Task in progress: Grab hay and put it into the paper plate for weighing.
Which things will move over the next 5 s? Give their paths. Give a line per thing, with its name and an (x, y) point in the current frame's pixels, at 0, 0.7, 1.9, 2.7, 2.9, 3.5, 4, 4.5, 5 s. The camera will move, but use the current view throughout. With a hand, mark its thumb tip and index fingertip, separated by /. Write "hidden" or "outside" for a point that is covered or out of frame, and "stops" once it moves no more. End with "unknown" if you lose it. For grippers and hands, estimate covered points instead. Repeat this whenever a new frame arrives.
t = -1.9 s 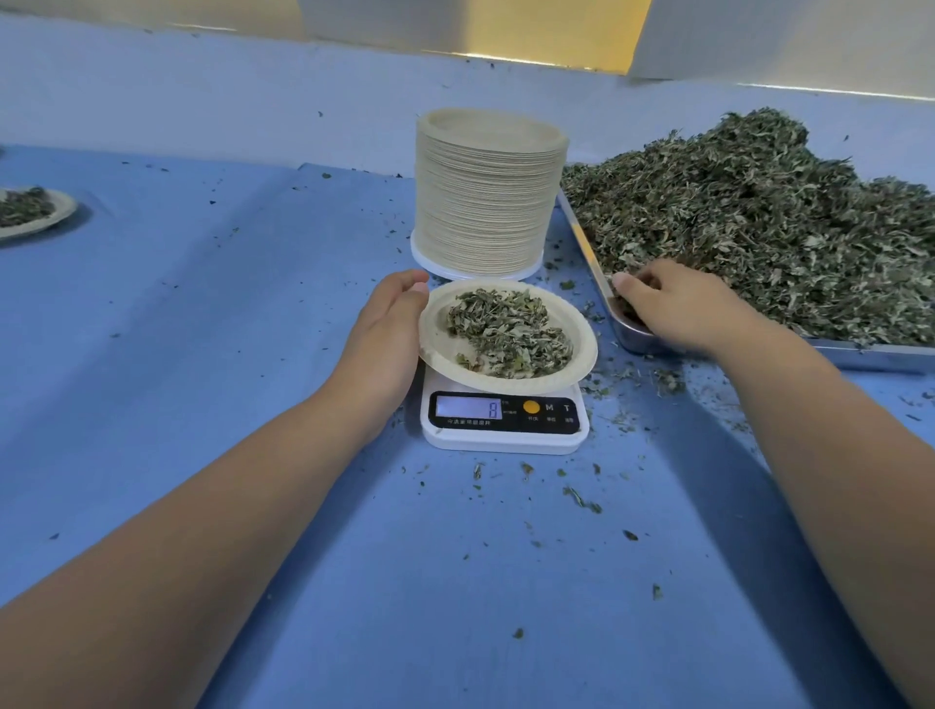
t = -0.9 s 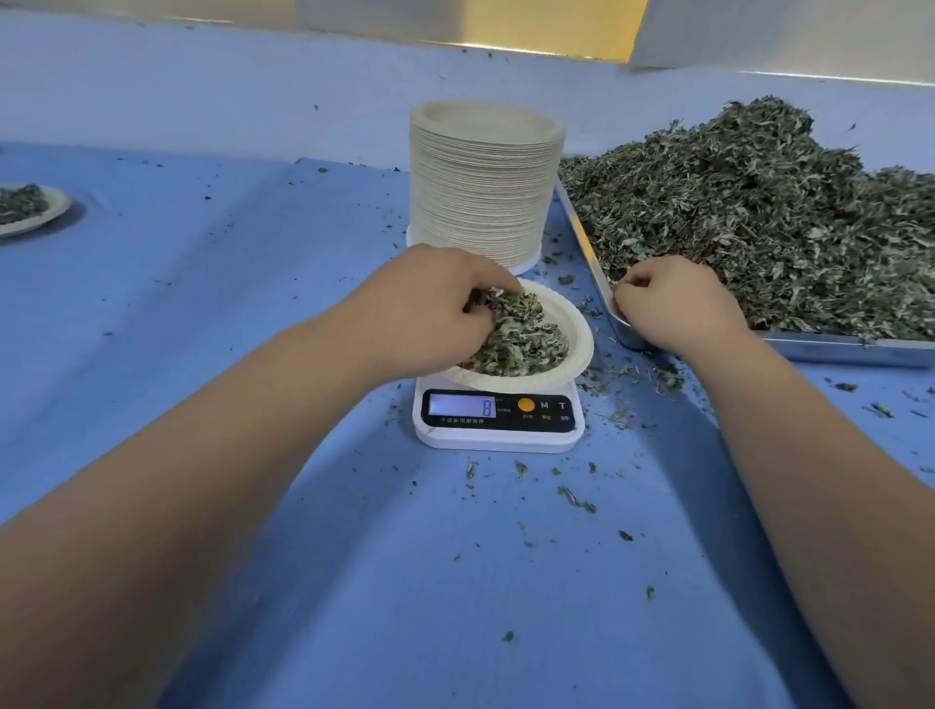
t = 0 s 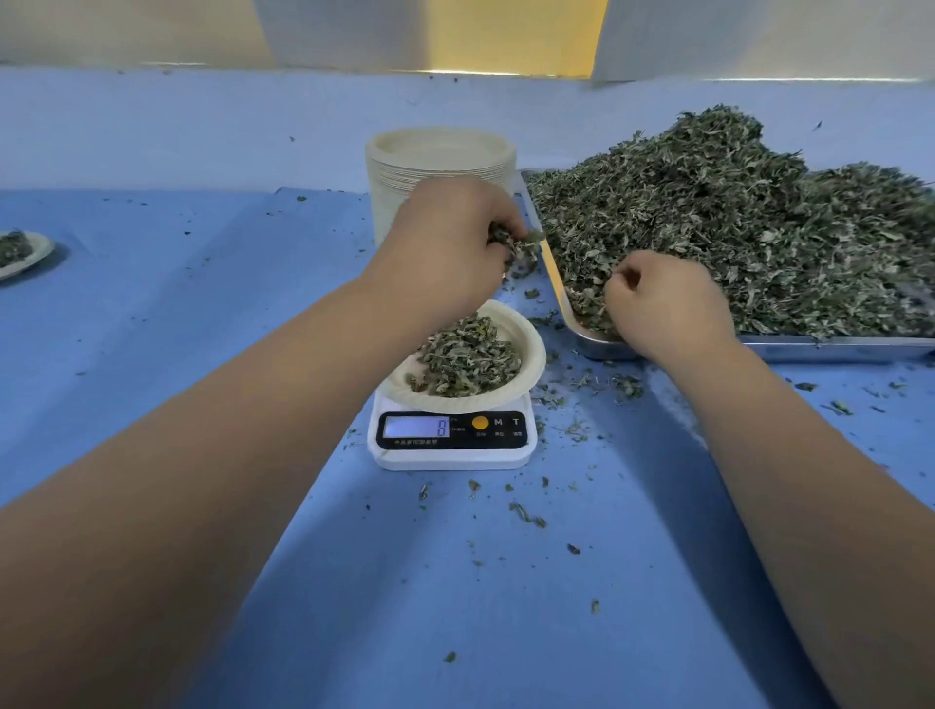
pinch of dried hay: hidden hidden hidden (603, 258) (536, 234) (397, 341) stops
left hand: (495, 238)/(521, 227) (527, 248)/(548, 242) (341, 308)/(358, 287) (340, 310)/(360, 291) (339, 309)/(359, 290) (346, 307)/(370, 288) (382, 317)/(418, 310) (371, 319)/(407, 315) (362, 318)/(402, 341)
right hand: (624, 275)/(617, 288) (622, 274)/(606, 263) (581, 293)/(607, 331) (587, 242)/(593, 264) (525, 211)/(529, 233) (387, 268)/(420, 295) (584, 293)/(593, 312) (526, 314)/(530, 320) (524, 318)/(525, 329)

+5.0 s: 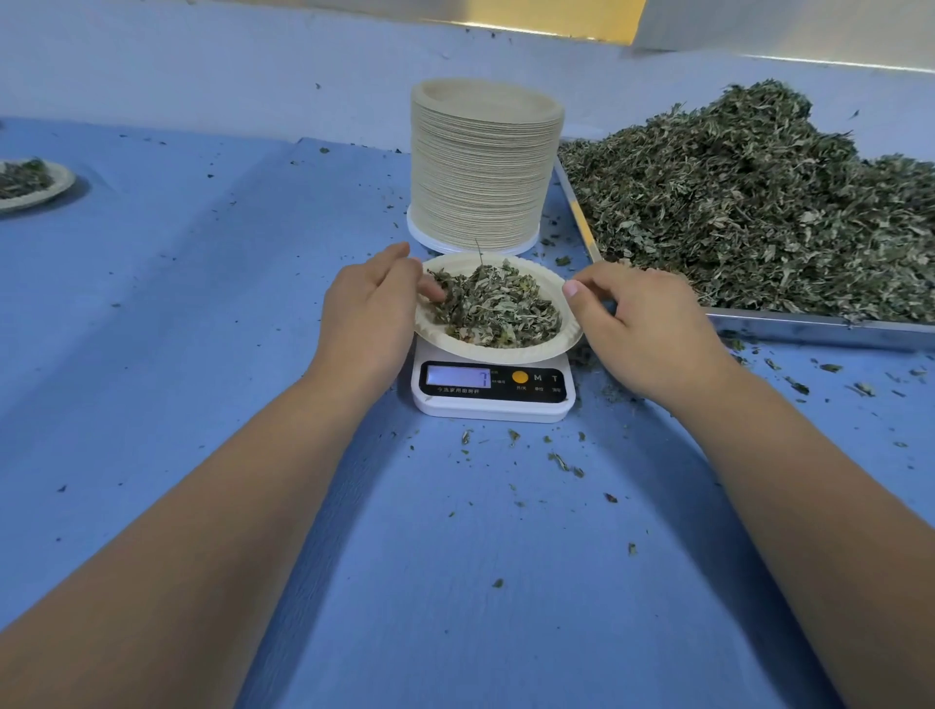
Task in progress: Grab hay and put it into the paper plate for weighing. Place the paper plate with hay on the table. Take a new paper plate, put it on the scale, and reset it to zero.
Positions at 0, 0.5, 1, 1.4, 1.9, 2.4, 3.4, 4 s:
paper plate: (497, 307) (428, 292) (7, 300) outside outside outside hidden hidden
left hand: (413, 265)/(450, 292) (353, 245)/(367, 253) outside outside outside (315, 137)/(335, 111) (487, 117)/(503, 126) (477, 110)/(498, 97)
right hand: (573, 278)/(569, 290) (505, 318)/(492, 304) (4, 332)/(42, 307) outside outside (370, 185)/(384, 165) (626, 261)/(627, 297) (629, 260)/(635, 301)

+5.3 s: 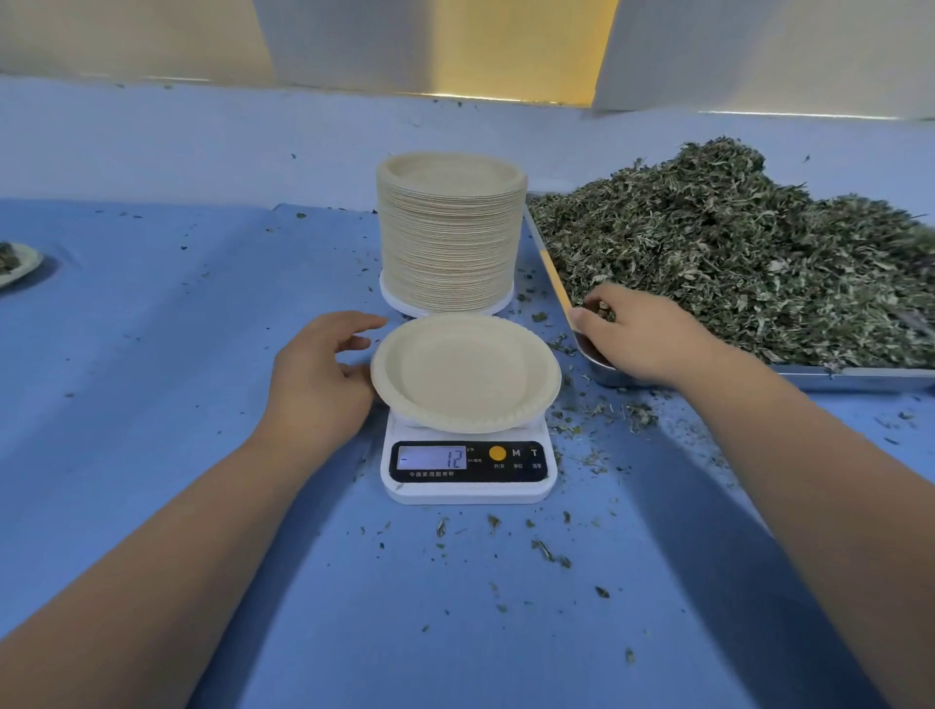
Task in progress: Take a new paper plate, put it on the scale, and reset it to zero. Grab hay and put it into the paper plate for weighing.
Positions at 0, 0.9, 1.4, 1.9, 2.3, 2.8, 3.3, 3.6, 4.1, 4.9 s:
handful of dried hay: hidden hidden hidden (597, 305) (579, 266) (467, 367) stops
left hand: (370, 362)/(380, 319) (343, 345)/(364, 321) (354, 352)/(377, 328) (352, 351)/(379, 328) (363, 320)/(383, 297) (373, 322)/(394, 297) (380, 321)/(398, 301) (378, 322)/(398, 302) (374, 323)/(398, 311) (372, 325)/(395, 313)
right hand: (574, 308)/(586, 314) (565, 303)/(599, 350) (547, 316)/(584, 342) (586, 273)/(618, 318) (573, 195)/(582, 260) (436, 277)/(445, 300) (591, 314)/(579, 280) (591, 319)/(592, 323) (596, 307)/(588, 322) (620, 317)/(592, 311)

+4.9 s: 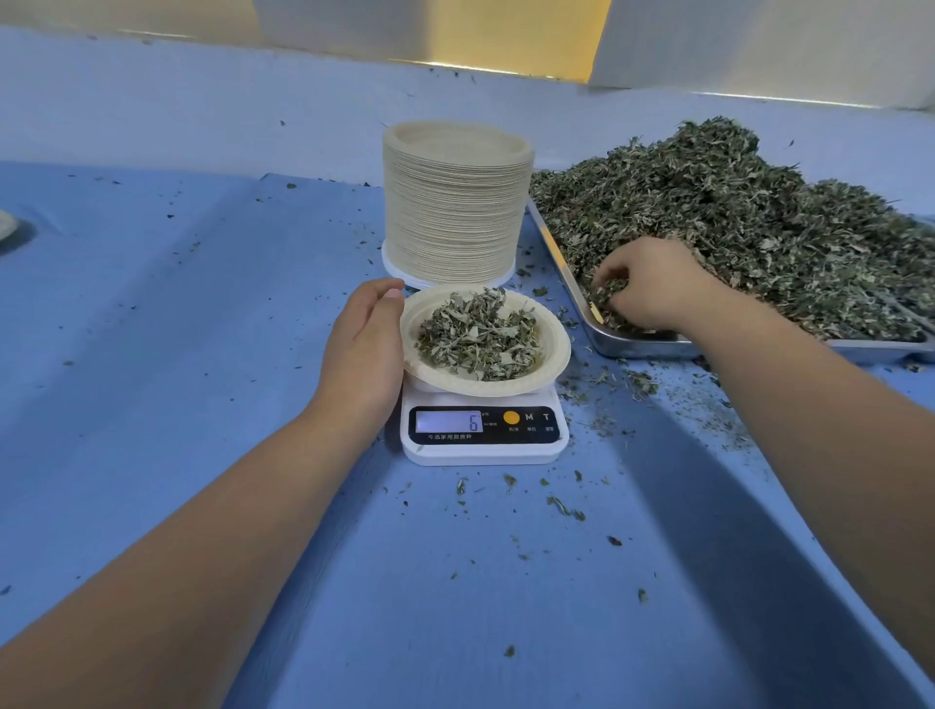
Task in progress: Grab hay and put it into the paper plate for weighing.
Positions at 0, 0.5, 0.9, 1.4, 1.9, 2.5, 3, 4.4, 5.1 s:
small clump of dried hay: (611, 289) (504, 245) (485, 302) (485, 302) (485, 302) (483, 288) (486, 253) (570, 236) hidden
left hand: (386, 293)/(408, 282) (385, 293)/(408, 284) (385, 292)/(408, 282) (385, 293)/(413, 279) (387, 294)/(413, 281) (406, 297)/(430, 279) (404, 296)/(427, 280) (419, 301)/(446, 279) (408, 297)/(422, 264)
right hand: (622, 291)/(594, 285) (505, 249)/(470, 230) (559, 250)/(511, 229) (576, 304)/(611, 345) (584, 293)/(618, 329) (448, 288)/(454, 268) (479, 228)/(479, 227) (585, 224)/(582, 210) (434, 306)/(443, 283)

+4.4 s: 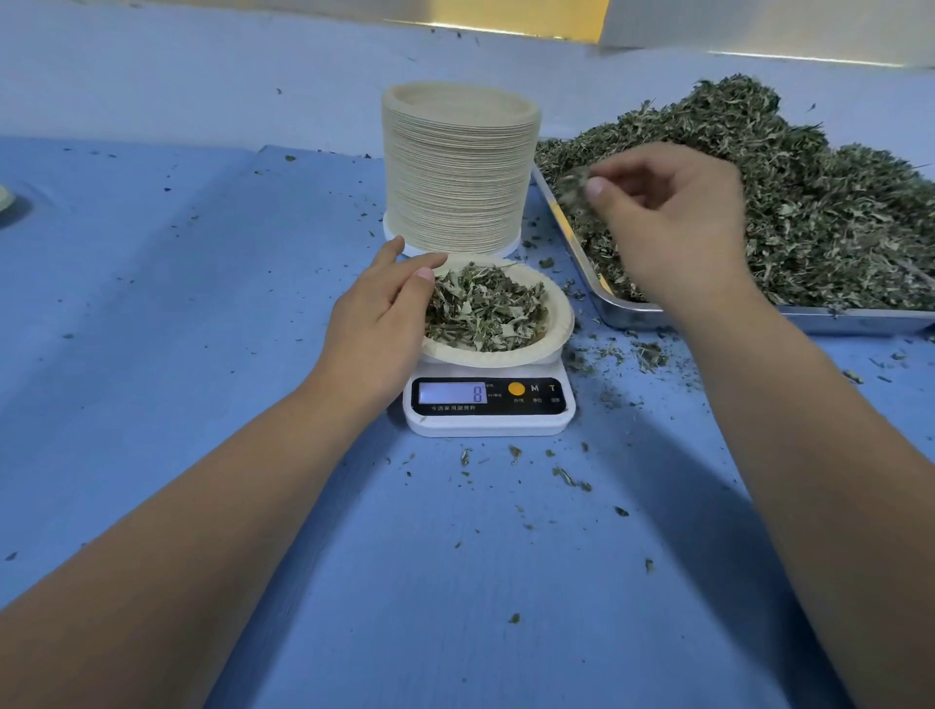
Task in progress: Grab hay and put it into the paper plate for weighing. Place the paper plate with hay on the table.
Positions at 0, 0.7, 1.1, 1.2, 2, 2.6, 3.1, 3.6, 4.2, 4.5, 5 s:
paper plate: (489, 310) (489, 310) (489, 310) (489, 310) (489, 310) (462, 303) (184, 286) (59, 231) (96, 176) (107, 176) (107, 176)
handful of dried hay: (485, 308) (485, 308) (485, 308) (485, 308) (485, 308) (457, 303) (150, 287) (37, 230) (87, 174) (104, 173) (104, 173)
left hand: (421, 269)/(449, 247) (410, 264)/(423, 231) (405, 264)/(421, 236) (406, 264)/(424, 237) (406, 265)/(425, 240) (379, 268)/(389, 241) (87, 274)/(102, 238) outside (8, 253)/outside (60, 228)/(84, 226) (346, 155)/(366, 118)
right hand: (595, 186)/(591, 170) (436, 274)/(446, 252) (448, 249)/(455, 245) (435, 279)/(446, 253) (622, 217)/(618, 218) (519, 294)/(513, 298) (213, 349)/(252, 311) (84, 268)/(125, 255) (99, 199)/(147, 169) (96, 221)/(117, 186) (444, 223)/(444, 160)

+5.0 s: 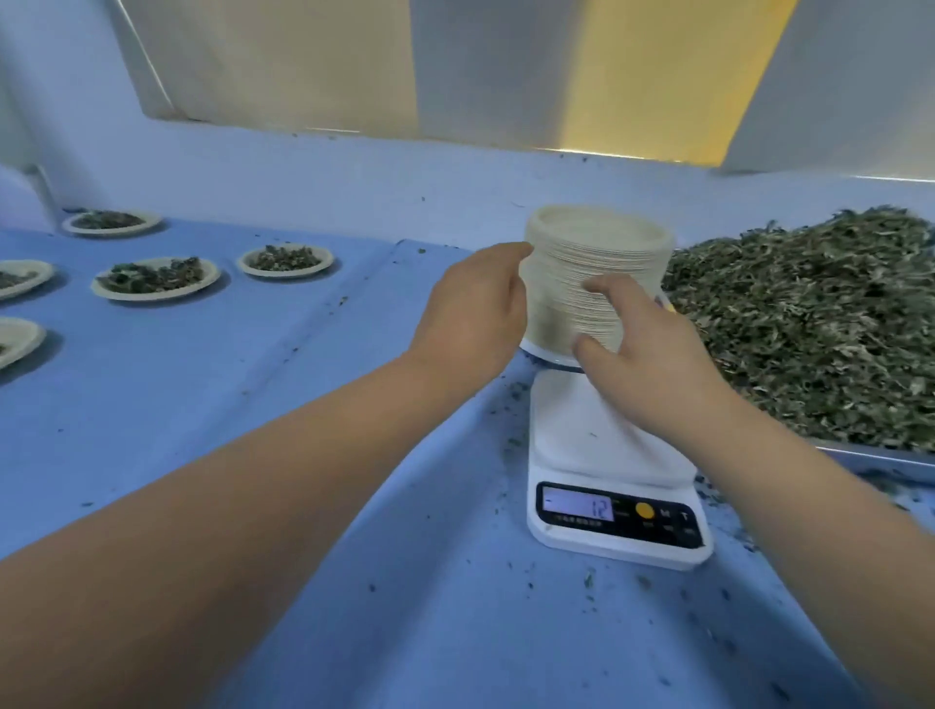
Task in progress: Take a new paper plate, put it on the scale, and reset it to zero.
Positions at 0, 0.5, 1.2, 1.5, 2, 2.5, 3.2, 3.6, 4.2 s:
paper plate: (599, 231) (599, 231) (610, 228) (603, 213) (635, 323) (600, 415) (607, 418) stops
left hand: (502, 272)/(520, 241) (576, 246)/(599, 242) (581, 251)/(663, 221) (566, 210)/(588, 201) (542, 334)/(573, 324) (528, 392)/(554, 362) (523, 363)/(541, 352) (519, 362)/(531, 358) (512, 365)/(527, 362)
right hand: (581, 335)/(585, 279) (705, 384)/(730, 415) (706, 387)/(729, 419) (706, 387)/(732, 420) (709, 392)/(737, 427) (700, 398)/(739, 426) (772, 371)/(788, 405) (783, 364)/(808, 424) (722, 368)/(747, 392)

